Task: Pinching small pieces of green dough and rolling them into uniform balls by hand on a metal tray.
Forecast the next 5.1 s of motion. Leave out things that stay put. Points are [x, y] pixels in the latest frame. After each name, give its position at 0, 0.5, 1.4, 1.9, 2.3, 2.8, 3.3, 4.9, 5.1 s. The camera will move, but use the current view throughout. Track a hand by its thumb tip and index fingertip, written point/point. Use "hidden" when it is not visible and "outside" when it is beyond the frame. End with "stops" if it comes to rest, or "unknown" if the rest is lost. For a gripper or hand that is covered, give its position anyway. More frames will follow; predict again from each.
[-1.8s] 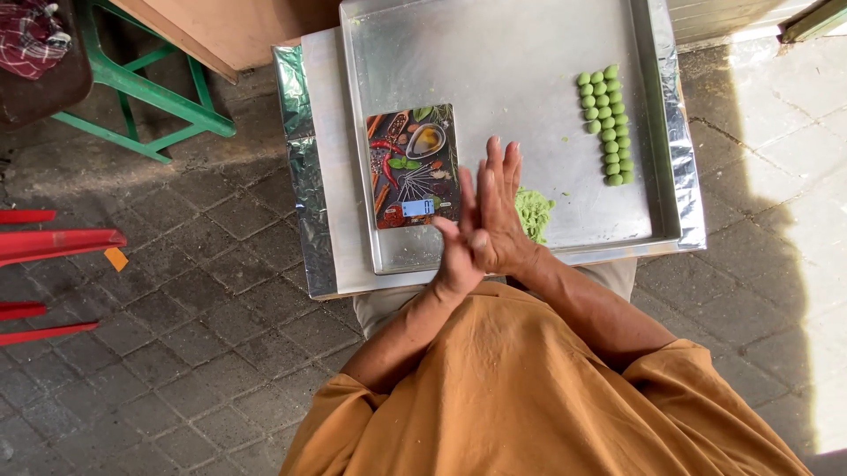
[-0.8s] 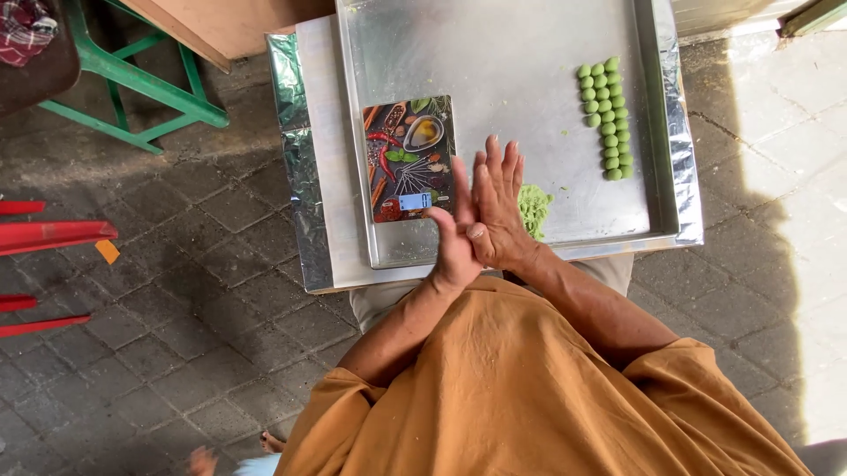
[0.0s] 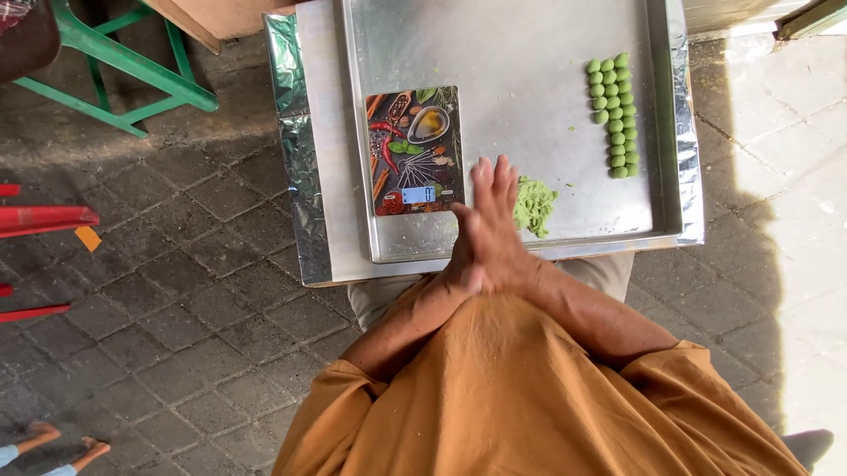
left hand: [466, 273]/[464, 206] [444, 217]/[480, 150] [465, 193]/[477, 175] [460, 240]/[488, 166] [492, 195]/[481, 173] [448, 224]/[482, 156] [443, 235]/[470, 156] [427, 200]/[461, 142] [478, 279]/[478, 184]
right hand: [472, 277]/[467, 198] [486, 272]/[489, 194] [481, 255]/[492, 181] [484, 240]/[489, 170] [442, 191]/[451, 161] [489, 268]/[490, 194] [478, 256]/[475, 181] [482, 247]/[487, 183] [477, 268]/[485, 195]

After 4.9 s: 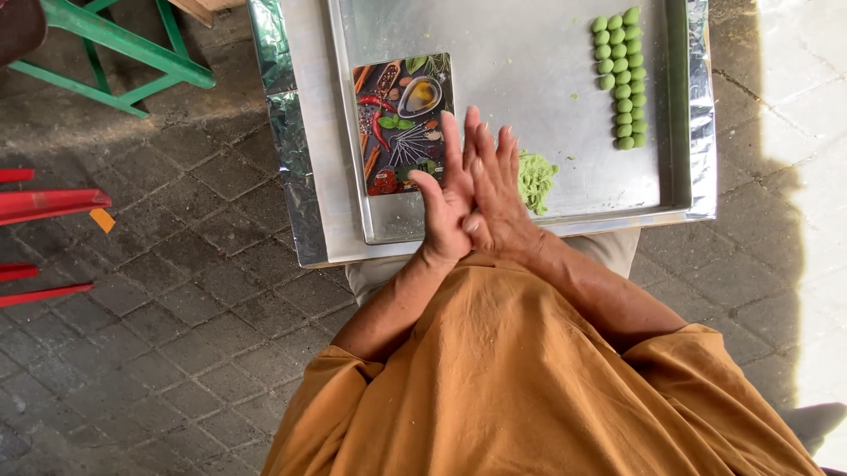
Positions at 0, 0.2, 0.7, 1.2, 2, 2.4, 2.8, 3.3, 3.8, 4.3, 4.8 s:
small green dough ball: hidden hidden hidden hidden hidden hidden [465, 207] [479, 207] [521, 170] [563, 133] [604, 97]
left hand: [409, 179]/[447, 113] [463, 263]/[461, 161] [440, 187]/[478, 140] [411, 180]/[463, 133] [394, 253]/[397, 166] [385, 182]/[430, 127] [407, 168]/[457, 137] [414, 163]/[477, 125] [391, 175]/[443, 137] [389, 184]/[432, 150] [393, 185]/[436, 154]
right hand: [468, 229]/[471, 159] [461, 252]/[465, 175] [456, 275]/[449, 200] [449, 258]/[435, 188] [439, 230]/[428, 157] [437, 223]/[431, 154] [466, 195]/[464, 158] [466, 215]/[474, 196] [544, 169]/[549, 155] [605, 111]/[622, 104] [643, 111]/[621, 98]

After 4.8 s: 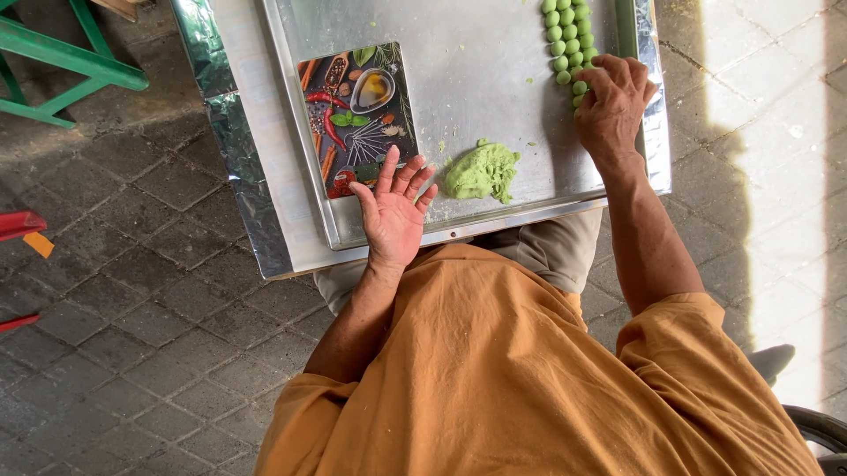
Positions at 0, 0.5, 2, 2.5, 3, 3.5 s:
small piece of green dough: hidden hidden hidden hidden [492, 166] [478, 176]
left hand: [353, 186]/[395, 149] [410, 188]/[433, 163] [473, 189]/[477, 170] [474, 189]/[476, 171] [497, 177]/[494, 145] [476, 182]/[479, 166]
right hand: [599, 88]/[577, 77] [575, 96]/[562, 86] [506, 149]/[497, 142] [502, 150]/[499, 135] [486, 167]/[492, 157] [475, 175]/[480, 164]

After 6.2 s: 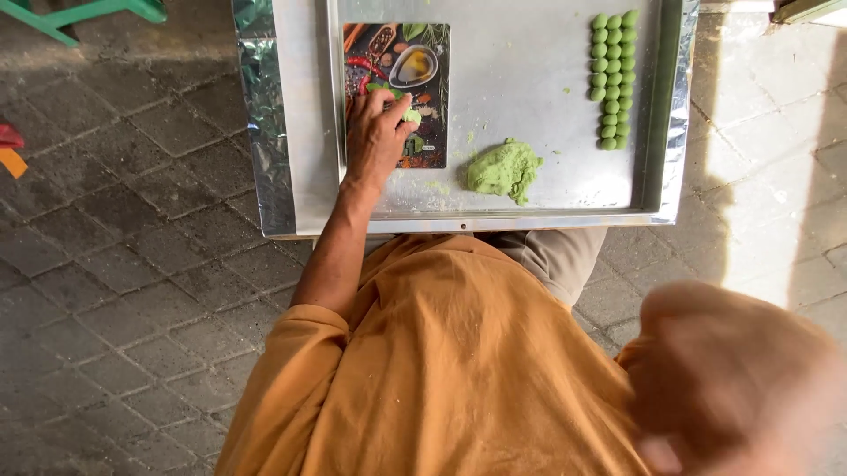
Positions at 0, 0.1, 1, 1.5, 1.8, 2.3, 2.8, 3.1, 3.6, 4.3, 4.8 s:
small piece of green dough: [412, 116] [412, 118] [485, 187] [475, 206] [483, 197] [479, 208] [477, 191] [481, 192] [487, 203] [477, 199] [481, 191]
left hand: [414, 127]/[408, 98] [413, 126]/[410, 107] [478, 191]/[481, 174] [471, 200]/[472, 204] [485, 206]/[478, 192] [467, 194]/[482, 209] [469, 187]/[471, 200] [478, 196]/[475, 197] [488, 208]/[484, 191] [477, 210]/[470, 203] [472, 191]/[471, 174]
right hand: [654, 393]/[655, 400] [560, 354]/[537, 336] [476, 198]/[484, 199] [479, 210]/[486, 202] [487, 201]/[472, 199] [478, 212]/[489, 188] [474, 199]/[477, 178] [491, 190]/[487, 180] [495, 182]/[484, 211] [482, 202]/[492, 188] [485, 194]/[480, 178]

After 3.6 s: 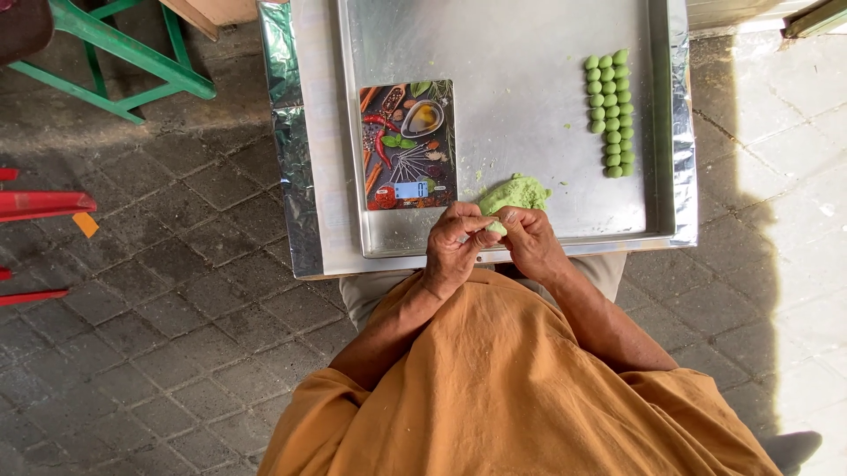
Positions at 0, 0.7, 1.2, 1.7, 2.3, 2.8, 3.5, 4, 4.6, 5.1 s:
small piece of green dough: [496, 229] [486, 225] [490, 219] [494, 232] [491, 216] [484, 226] [482, 214] [487, 225] [495, 218] [493, 217]
left hand: [497, 234]/[493, 218] [487, 236]/[481, 230] [481, 219]/[481, 203] [487, 226]/[492, 224] [493, 218]/[493, 210] [478, 218]/[482, 229] [474, 213]/[475, 227] [478, 217]/[483, 223] [485, 212]/[491, 228] [493, 216]/[498, 221]
right hand: [503, 208]/[495, 237] [491, 228]/[500, 215] [494, 221]/[489, 206] [496, 237]/[499, 214] [505, 211]/[500, 209] [487, 232]/[491, 211] [483, 219]/[479, 209] [483, 238]/[496, 217] [503, 220]/[493, 204] [502, 218]/[504, 215]

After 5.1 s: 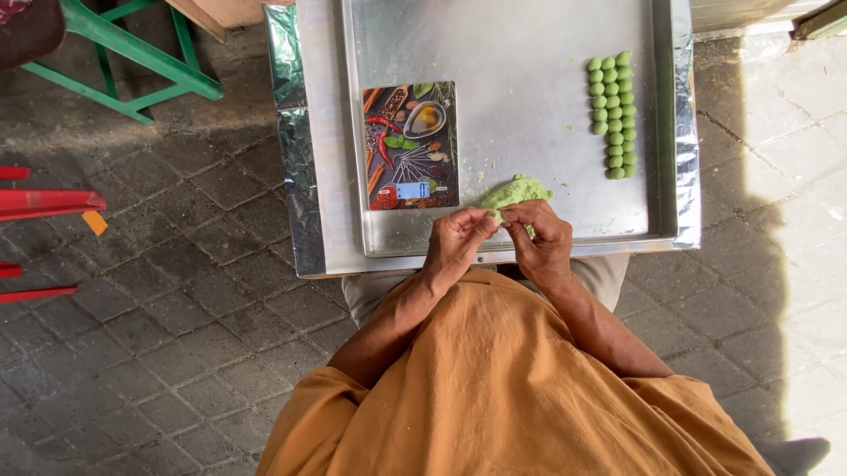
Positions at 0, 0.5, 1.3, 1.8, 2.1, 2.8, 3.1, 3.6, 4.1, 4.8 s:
left hand: [493, 215]/[498, 221] [496, 224]/[499, 226] [481, 217]/[493, 232] [499, 224]/[491, 196] [494, 217]/[501, 213] [495, 215]/[499, 228] [490, 217]/[492, 206] [478, 204]/[480, 200] [481, 211]/[496, 215] [493, 217]/[495, 207]
right hand: [503, 218]/[505, 215] [503, 224]/[513, 209] [488, 229]/[489, 215] [504, 220]/[497, 210] [502, 224]/[509, 204] [504, 218]/[498, 210] [498, 208]/[506, 204] [490, 212]/[490, 207] [492, 214]/[500, 203] [504, 214]/[505, 206]

